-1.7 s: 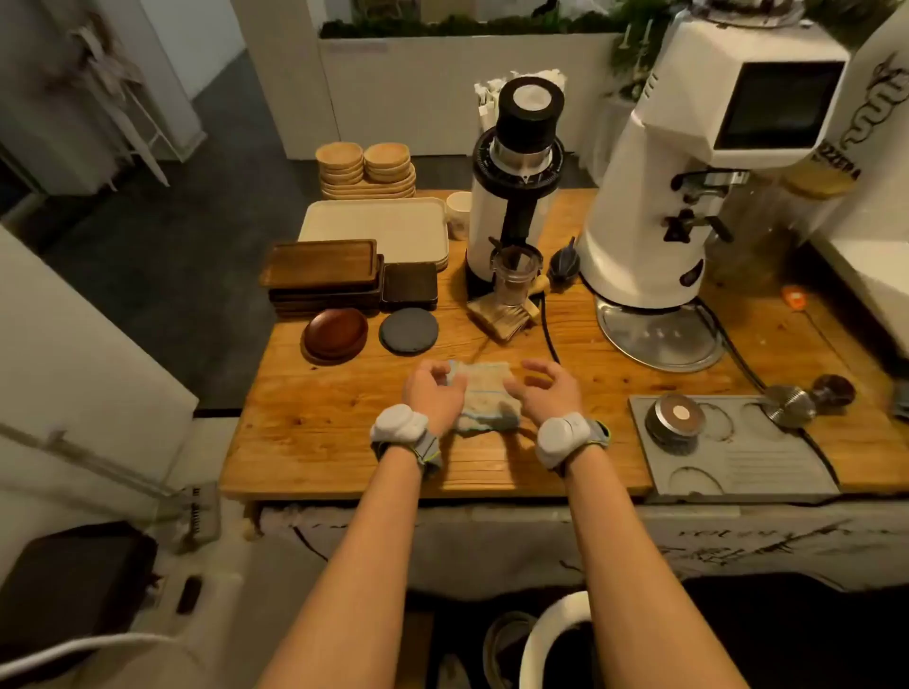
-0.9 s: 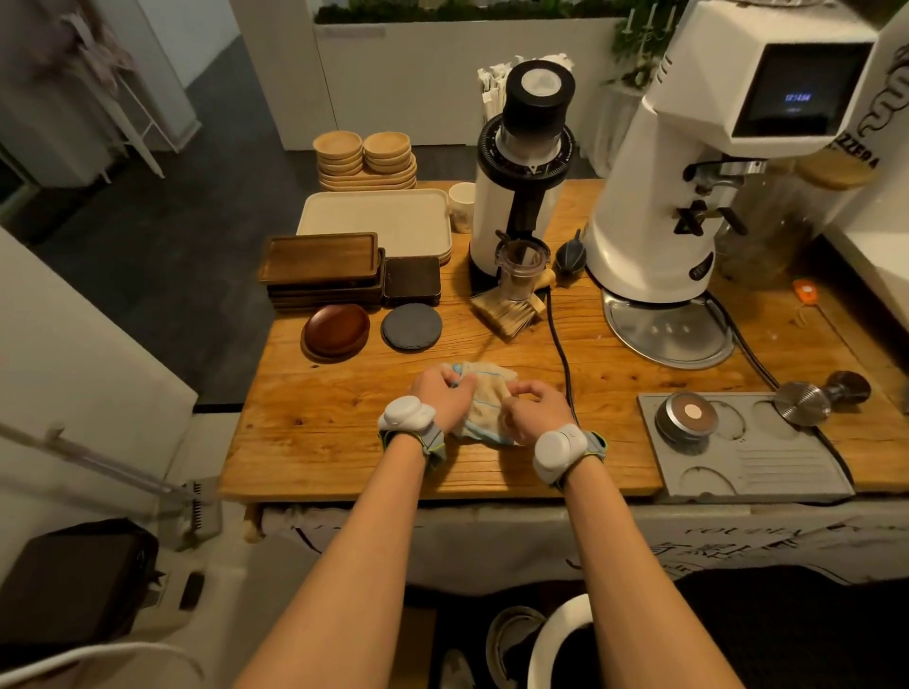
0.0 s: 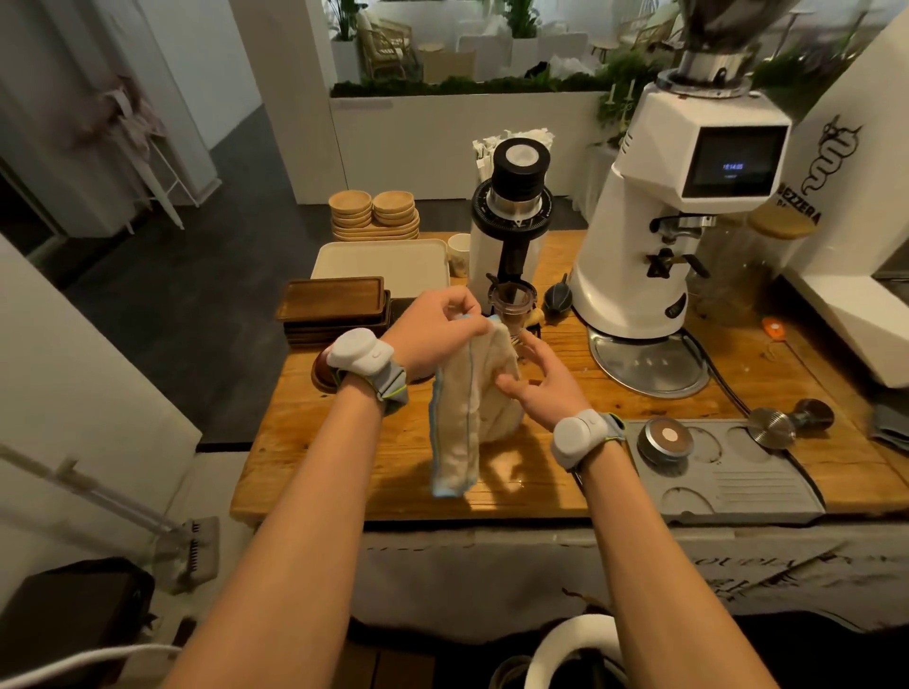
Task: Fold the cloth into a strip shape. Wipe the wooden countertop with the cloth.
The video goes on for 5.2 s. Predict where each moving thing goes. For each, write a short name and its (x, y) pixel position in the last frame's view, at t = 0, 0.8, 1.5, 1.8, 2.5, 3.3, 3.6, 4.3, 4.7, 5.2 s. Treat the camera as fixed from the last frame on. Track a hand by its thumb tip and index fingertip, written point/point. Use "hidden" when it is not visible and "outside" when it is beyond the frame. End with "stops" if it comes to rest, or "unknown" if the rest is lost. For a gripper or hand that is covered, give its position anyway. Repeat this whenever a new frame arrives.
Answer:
beige cloth with blue trim: (472, 401) (396, 442) (412, 472) (403, 466) (378, 402) (346, 460) (332, 436) (292, 417) (311, 460) (397, 477)
left hand: (492, 321)/(479, 325) (378, 377)/(370, 366) (390, 458)/(392, 446) (391, 458)/(391, 433) (364, 396)/(364, 384) (333, 456)/(333, 442) (317, 430)/(317, 418) (277, 412)/(277, 402) (296, 460)/(294, 449) (384, 477)/(383, 464)
right hand: (497, 375)/(517, 331) (420, 417)/(413, 401) (403, 483)/(398, 442) (404, 462)/(394, 435) (378, 399)/(375, 379) (341, 469)/(341, 438) (325, 439)/(325, 416) (292, 417)/(291, 403) (308, 466)/(305, 448) (397, 483)/(391, 462)

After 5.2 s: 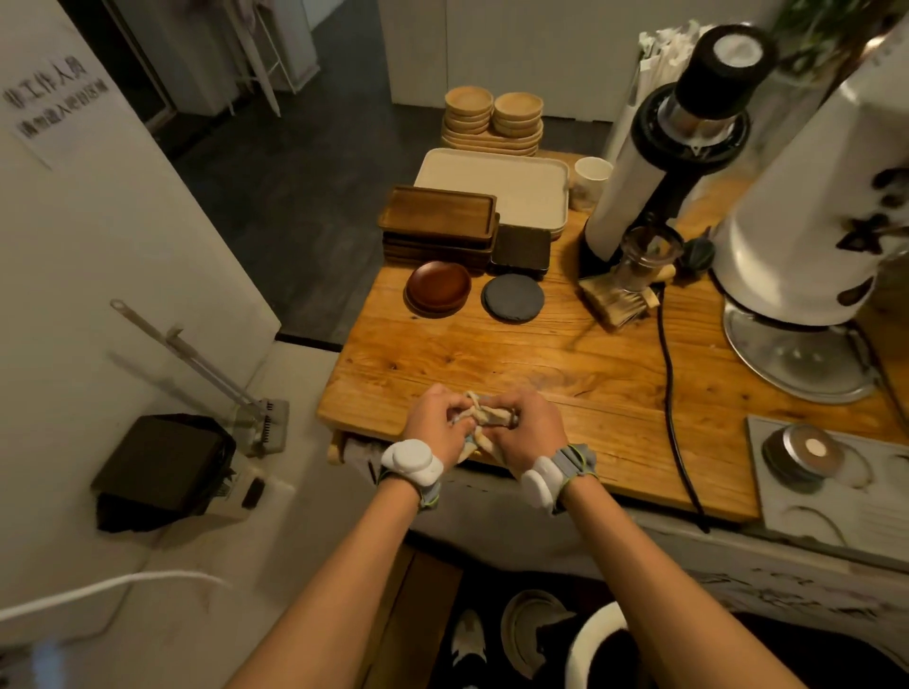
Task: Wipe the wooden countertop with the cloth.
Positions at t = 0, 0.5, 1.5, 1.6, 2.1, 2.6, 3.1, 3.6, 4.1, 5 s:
beige cloth with blue trim: (483, 420) (529, 378) (563, 394) (565, 409) (617, 459) (640, 411) (642, 357) (640, 364) (686, 420) (704, 435)
left hand: (470, 416)/(469, 403) (520, 366)/(520, 360) (551, 378)/(550, 376) (555, 395)/(554, 394) (608, 445)/(603, 437) (633, 400)/(629, 395) (633, 344)/(631, 342) (633, 352)/(626, 346) (675, 393)/(680, 390) (698, 419)/(697, 417)
right hand: (484, 427)/(480, 404) (529, 382)/(529, 361) (562, 396)/(562, 382) (567, 413)/(569, 395) (616, 467)/(618, 439) (639, 415)/(641, 394) (640, 359)/(642, 342) (643, 366)/(640, 351) (685, 411)/(687, 394) (711, 430)/(711, 413)

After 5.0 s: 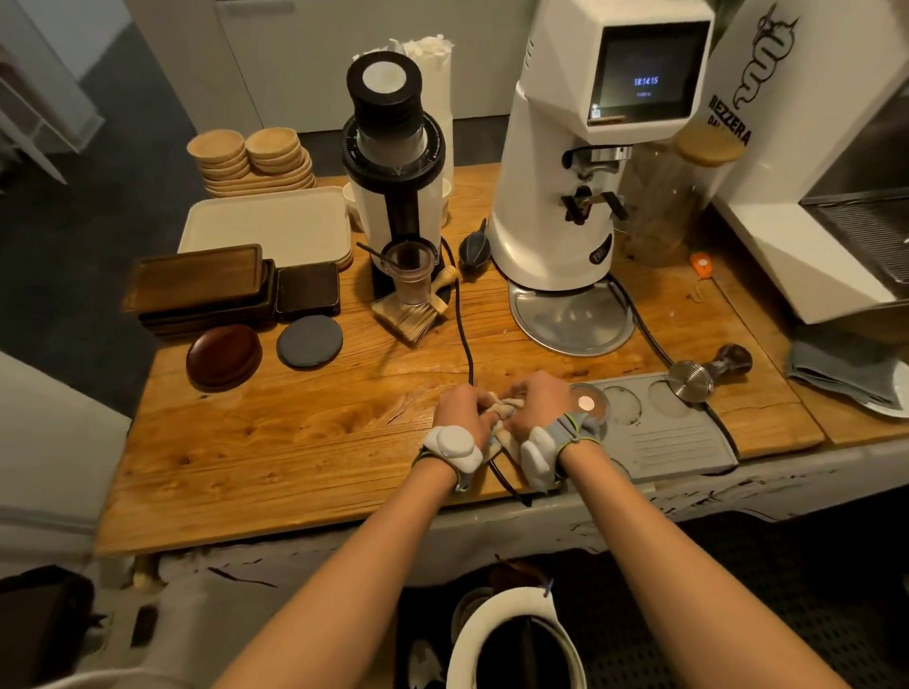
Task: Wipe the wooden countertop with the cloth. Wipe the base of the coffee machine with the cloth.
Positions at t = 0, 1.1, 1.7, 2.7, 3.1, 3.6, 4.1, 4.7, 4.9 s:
beige cloth with blue trim: (503, 422) (489, 299) (496, 316) (510, 353) (494, 324) (514, 350) (570, 363) (626, 363) (638, 359)
left hand: (494, 409)/(496, 406) (478, 293)/(479, 283) (483, 304)/(486, 296) (497, 342)/(497, 336) (481, 309)/(478, 309) (498, 339)/(491, 335) (560, 366)/(552, 365) (620, 359)/(604, 358) (631, 358)/(616, 356)
right hand: (504, 417)/(503, 400) (489, 297)/(482, 282) (493, 314)/(494, 299) (510, 356)/(509, 336) (494, 320)/(492, 301) (514, 350)/(508, 330) (574, 376)/(561, 357) (631, 369)/(616, 351) (644, 365)/(630, 348)

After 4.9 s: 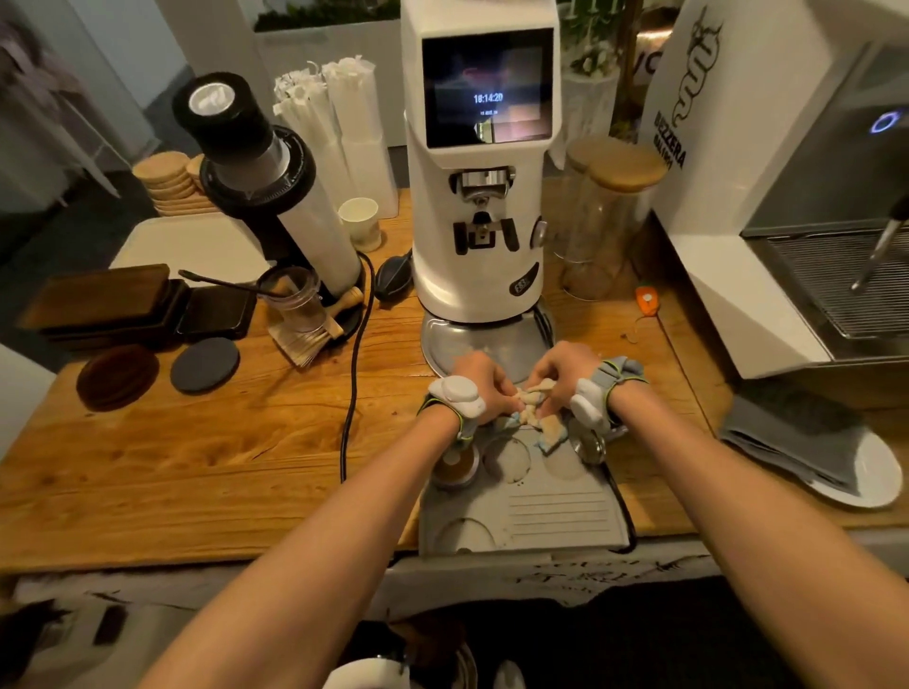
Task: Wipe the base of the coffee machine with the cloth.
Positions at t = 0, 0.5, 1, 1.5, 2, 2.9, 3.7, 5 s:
beige cloth with blue trim: (535, 408) (528, 409) (565, 369) (628, 388) (627, 389) (607, 340) (598, 355) (591, 327)
left hand: (525, 406)/(511, 403) (517, 405)/(509, 404) (552, 358)/(547, 357) (620, 397)/(607, 388) (621, 391)/(603, 386) (586, 330)/(594, 320) (586, 346)/(579, 341) (573, 312)/(571, 315)
right hand: (539, 415)/(532, 393) (531, 415)/(524, 392) (569, 379)/(558, 355) (639, 401)/(625, 378) (634, 401)/(626, 377) (619, 333)/(610, 319) (601, 350)/(592, 336) (597, 323)/(588, 313)

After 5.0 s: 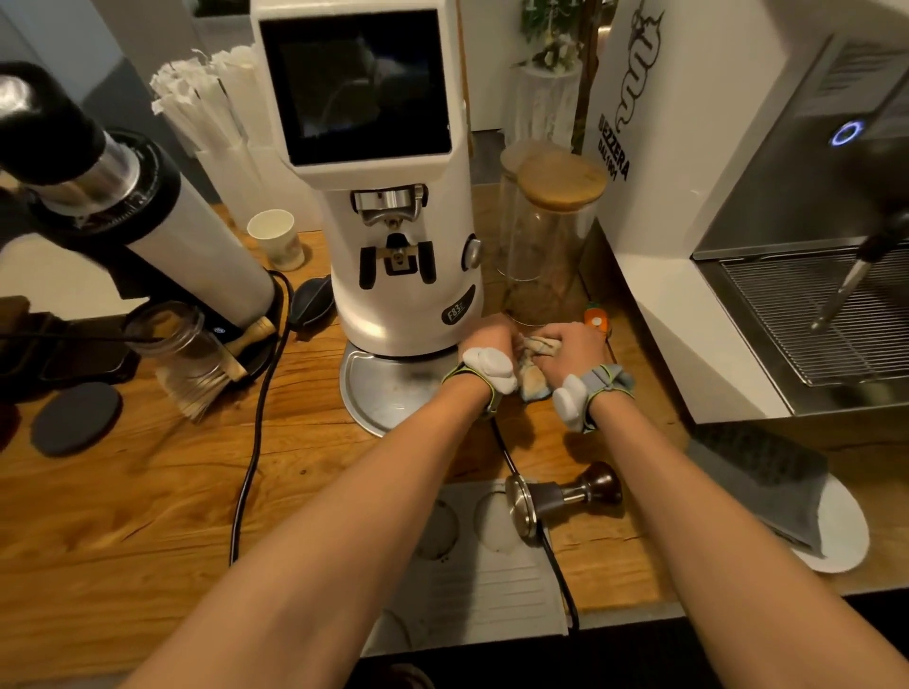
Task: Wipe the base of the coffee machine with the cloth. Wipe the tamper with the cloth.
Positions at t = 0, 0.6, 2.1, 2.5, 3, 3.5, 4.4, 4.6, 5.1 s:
beige cloth with blue trim: (533, 359) (539, 386) (540, 392) (463, 453) (339, 447) (397, 364) (425, 386) (393, 389) (367, 410)
left hand: (511, 343)/(511, 345) (524, 364)/(514, 355) (528, 385)/(528, 372) (454, 456)/(444, 444) (334, 446)/(327, 437) (382, 349)/(372, 327) (406, 371)/(427, 358) (376, 373)/(394, 361) (345, 392)/(360, 383)
right hand: (539, 355)/(530, 342) (541, 376)/(541, 361) (549, 395)/(544, 382) (472, 456)/(474, 440) (348, 438)/(355, 435) (411, 347)/(419, 336) (423, 386)/(439, 383) (387, 386)/(402, 384) (366, 409)/(375, 402)

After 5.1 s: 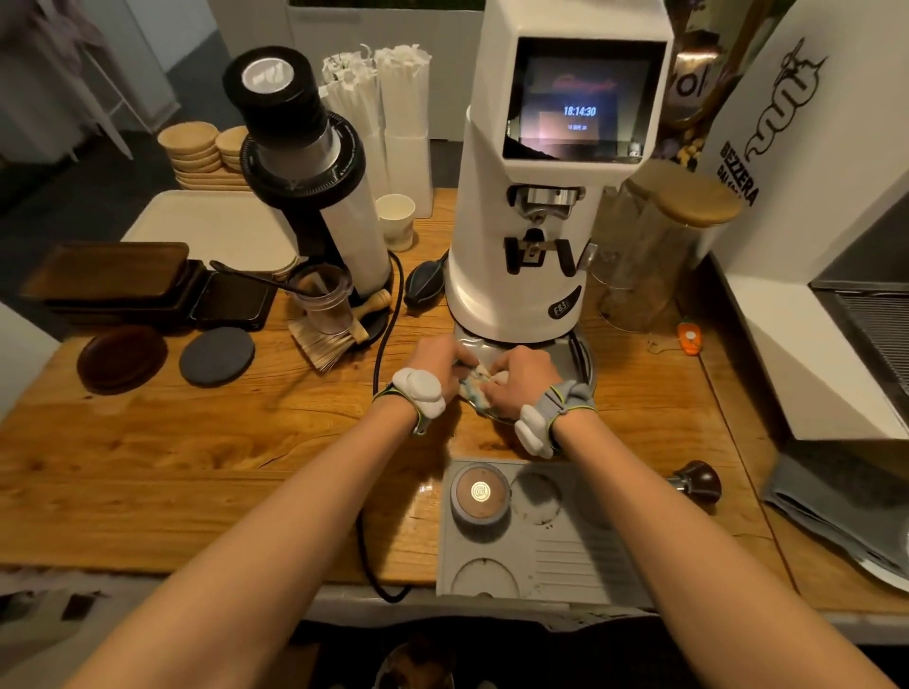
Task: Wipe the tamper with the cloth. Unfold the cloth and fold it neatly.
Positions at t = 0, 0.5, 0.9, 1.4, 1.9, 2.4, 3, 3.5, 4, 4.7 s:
beige cloth with blue trim: (480, 385) (548, 393) (555, 368) (491, 383) (542, 409) (550, 379) (455, 378) (369, 401) (259, 471) (252, 498)
left hand: (460, 367)/(471, 361) (530, 378)/(534, 371) (531, 363)/(538, 358) (471, 370)/(477, 367) (514, 392)/(516, 385) (470, 376)/(479, 361) (440, 380)/(430, 363) (363, 377)/(362, 385) (256, 445)/(254, 441) (346, 439)/(332, 417)
right hand: (487, 383)/(490, 378) (554, 390)/(559, 388) (560, 366)/(558, 360) (496, 379)/(493, 373) (549, 396)/(550, 398) (564, 375)/(564, 365) (467, 366)/(468, 371) (391, 372)/(390, 385) (285, 453)/(305, 445) (408, 434)/(409, 435)

